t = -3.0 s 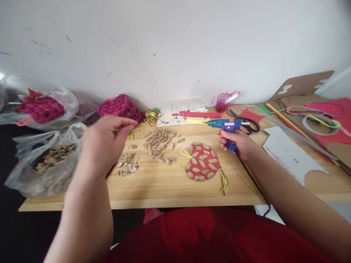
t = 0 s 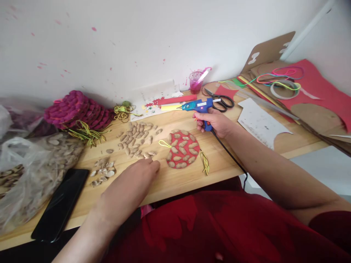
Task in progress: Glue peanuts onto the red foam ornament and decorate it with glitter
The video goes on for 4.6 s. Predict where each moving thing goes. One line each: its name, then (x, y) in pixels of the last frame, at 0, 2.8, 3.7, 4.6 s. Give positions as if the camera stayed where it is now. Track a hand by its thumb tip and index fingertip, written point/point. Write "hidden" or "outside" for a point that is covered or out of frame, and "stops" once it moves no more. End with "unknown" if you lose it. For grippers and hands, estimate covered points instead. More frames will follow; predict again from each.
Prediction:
right hand: (192, 114)/(196, 118) (192, 115)/(196, 118) (191, 120)/(195, 119) (193, 121)/(195, 120)

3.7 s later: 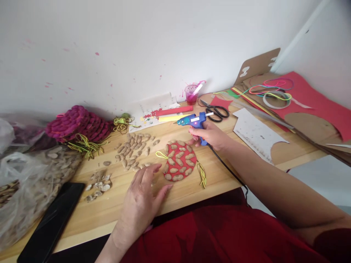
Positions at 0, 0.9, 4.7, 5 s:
left hand: (167, 183)/(160, 166) (169, 180)/(164, 165) (150, 168)/(153, 158) (147, 164)/(148, 163)

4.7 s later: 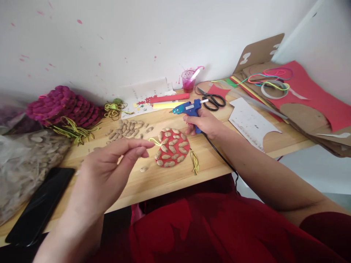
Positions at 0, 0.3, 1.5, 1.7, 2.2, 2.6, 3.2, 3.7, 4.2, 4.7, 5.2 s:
blue hot glue gun: (191, 108) (190, 109) (190, 109) (189, 109) (190, 110) (190, 109) (190, 109) (198, 106) (208, 150) (210, 158) (209, 158)
peanut shell half: hidden hidden hidden (163, 149) hidden hidden hidden (151, 147) (151, 155) (150, 162) (152, 164)
left hand: (140, 151)/(143, 142) (139, 150)/(140, 149) (137, 143)/(139, 146) (159, 151)/(162, 150) (173, 157)/(172, 158) (172, 156)/(172, 158) (172, 156)/(172, 159) (153, 148)/(152, 148) (148, 159)/(149, 163) (147, 166)/(149, 169) (149, 168)/(151, 170)
right hand: (182, 119)/(186, 118) (181, 119)/(186, 120) (181, 119)/(187, 121) (182, 119)/(185, 119) (182, 119)/(186, 119) (182, 119)/(186, 120) (182, 119)/(186, 119) (194, 107)/(191, 123) (204, 163)/(203, 175) (202, 172)/(209, 185) (201, 173)/(211, 189)

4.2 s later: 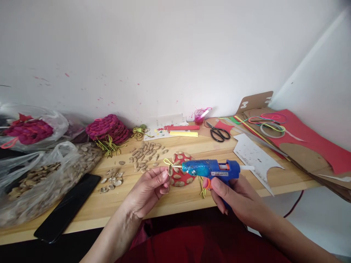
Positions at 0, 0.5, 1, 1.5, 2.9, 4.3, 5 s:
blue hot glue gun: (214, 171) (215, 176) (214, 177) (214, 176) (210, 171) (209, 180) (209, 180)
peanut shell half: (171, 170) (170, 175) (171, 177) (172, 176) (170, 173) stops
right hand: (211, 178)/(210, 192) (209, 185)/(214, 201) (208, 186)/(216, 205) (207, 185)/(218, 206) (203, 178)/(211, 194) (203, 188)/(215, 206) (203, 187)/(215, 205)

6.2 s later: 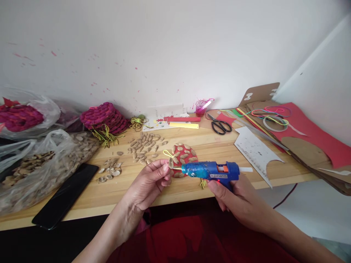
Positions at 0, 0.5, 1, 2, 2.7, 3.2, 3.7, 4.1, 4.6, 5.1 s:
blue hot glue gun: (214, 172) (215, 172) (215, 171) (209, 149) (207, 151) stops
left hand: (170, 166)/(168, 169) (171, 166)/(168, 170) (171, 165)/(168, 169) (181, 166)/(183, 169) stops
right hand: (209, 180)/(218, 200) (209, 178)/(220, 198) (209, 179)/(219, 198) (202, 152)/(201, 159) (201, 156)/(196, 158) (200, 156)/(197, 161) (200, 157)/(195, 158) (200, 157)/(195, 158) (199, 157)/(194, 156) (198, 157)/(195, 159)

